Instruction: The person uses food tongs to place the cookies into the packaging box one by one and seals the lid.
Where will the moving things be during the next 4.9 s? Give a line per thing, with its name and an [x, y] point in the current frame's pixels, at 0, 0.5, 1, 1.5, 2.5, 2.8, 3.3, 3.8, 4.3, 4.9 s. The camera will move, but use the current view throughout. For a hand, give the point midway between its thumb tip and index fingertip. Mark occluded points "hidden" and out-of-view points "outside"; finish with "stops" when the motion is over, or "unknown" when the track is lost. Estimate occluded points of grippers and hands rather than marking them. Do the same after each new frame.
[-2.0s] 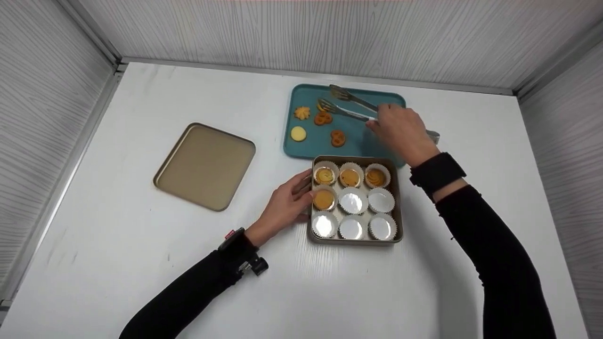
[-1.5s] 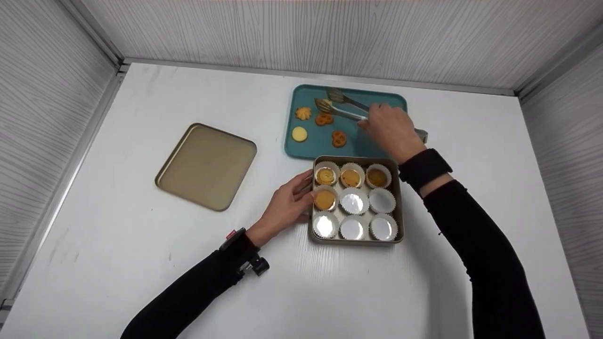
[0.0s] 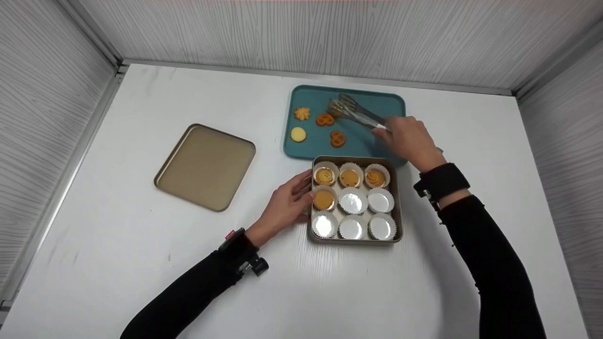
metal food tongs: [377, 122] [383, 132] [401, 148] [408, 169] [416, 204] [414, 203] [412, 204] [412, 199] [413, 165] [386, 148]
round swirl cookie: [335, 108] [341, 114] [357, 128] [359, 151] [354, 197] [351, 202] stops
right hand: [377, 130] [385, 141] [408, 159] [415, 178] [417, 205] [414, 205] [411, 205] [413, 201] [415, 167] [383, 149]

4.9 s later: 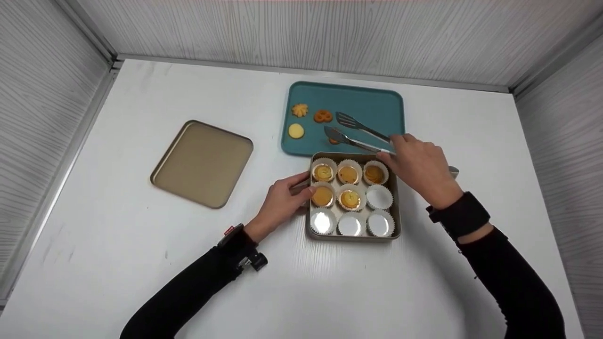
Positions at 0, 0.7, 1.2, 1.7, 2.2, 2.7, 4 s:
metal food tongs: [384, 144] [388, 145] [390, 145] [385, 143] [387, 142] [398, 144] [434, 183]
brown pretzel cookie: [334, 137] [334, 137] [337, 130] [338, 130] [340, 129] [345, 129] [372, 164]
right hand: [382, 145] [387, 147] [387, 147] [382, 146] [386, 148] [396, 146] [439, 187]

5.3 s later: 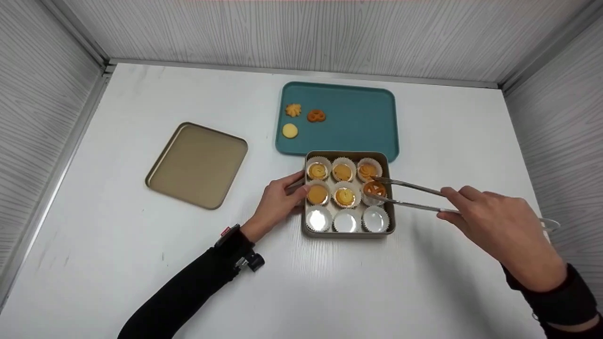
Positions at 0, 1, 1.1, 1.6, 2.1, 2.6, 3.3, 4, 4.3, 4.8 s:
metal food tongs: [438, 201] [437, 203] [437, 204] [422, 187] [394, 153] [368, 131] [342, 118] [337, 117] stops
right hand: [440, 199] [433, 201] [434, 201] [420, 186] [398, 151] [371, 132] [342, 120] [334, 122] stops

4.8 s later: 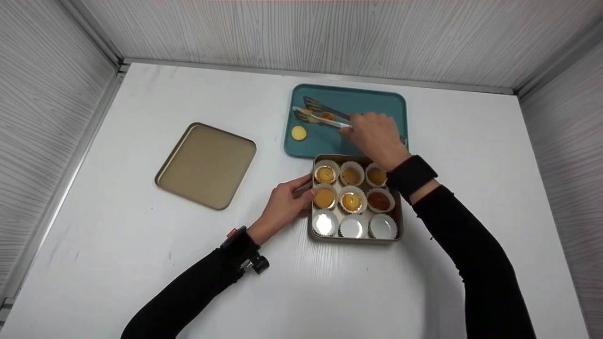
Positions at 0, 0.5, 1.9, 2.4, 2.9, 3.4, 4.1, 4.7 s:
metal food tongs: [347, 121] [349, 123] [380, 146] [394, 148] [397, 146] [391, 146] [396, 144] [405, 144]
flower-shaped cookie: [304, 114] [310, 118] [332, 138] [339, 139] [342, 135] [344, 131] [353, 129] [360, 127]
right hand: [345, 130] [350, 131] [379, 150] [394, 153] [396, 150] [389, 148] [395, 147] [405, 145]

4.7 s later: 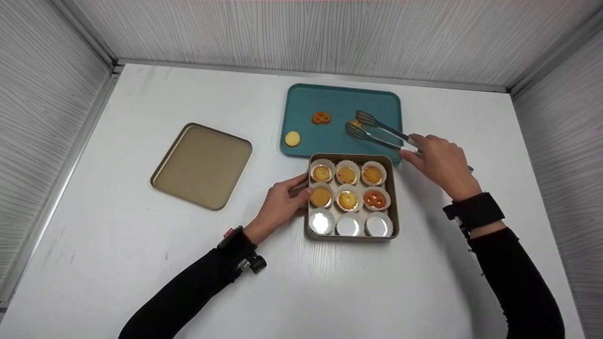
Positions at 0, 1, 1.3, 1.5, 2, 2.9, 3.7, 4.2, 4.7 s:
metal food tongs: [400, 142] [401, 139] [403, 139] [405, 137] [401, 135] [404, 133] [408, 142] [396, 175] [381, 216]
flower-shaped cookie: [355, 125] [361, 120] [356, 119] [355, 119] [359, 116] [366, 114] [370, 121] [351, 157] [327, 203]
right hand: [400, 143] [405, 143] [408, 142] [408, 141] [401, 136] [406, 138] [414, 148] [407, 183] [388, 219]

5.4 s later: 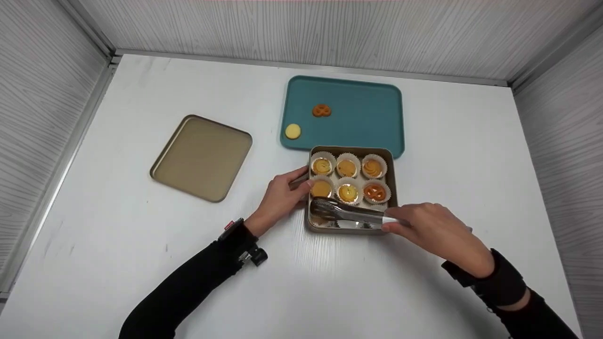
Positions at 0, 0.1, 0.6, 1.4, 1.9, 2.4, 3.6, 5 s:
metal food tongs: [377, 218] [379, 218] [381, 206] [391, 133] [379, 119] [370, 113] [371, 120] [391, 146]
brown pretzel cookie: [321, 110] [321, 110] [321, 110] [321, 110] [321, 110] [321, 110] [326, 108] [345, 132]
right hand: [378, 222] [379, 220] [386, 211] [392, 133] [379, 119] [371, 112] [372, 124] [400, 151]

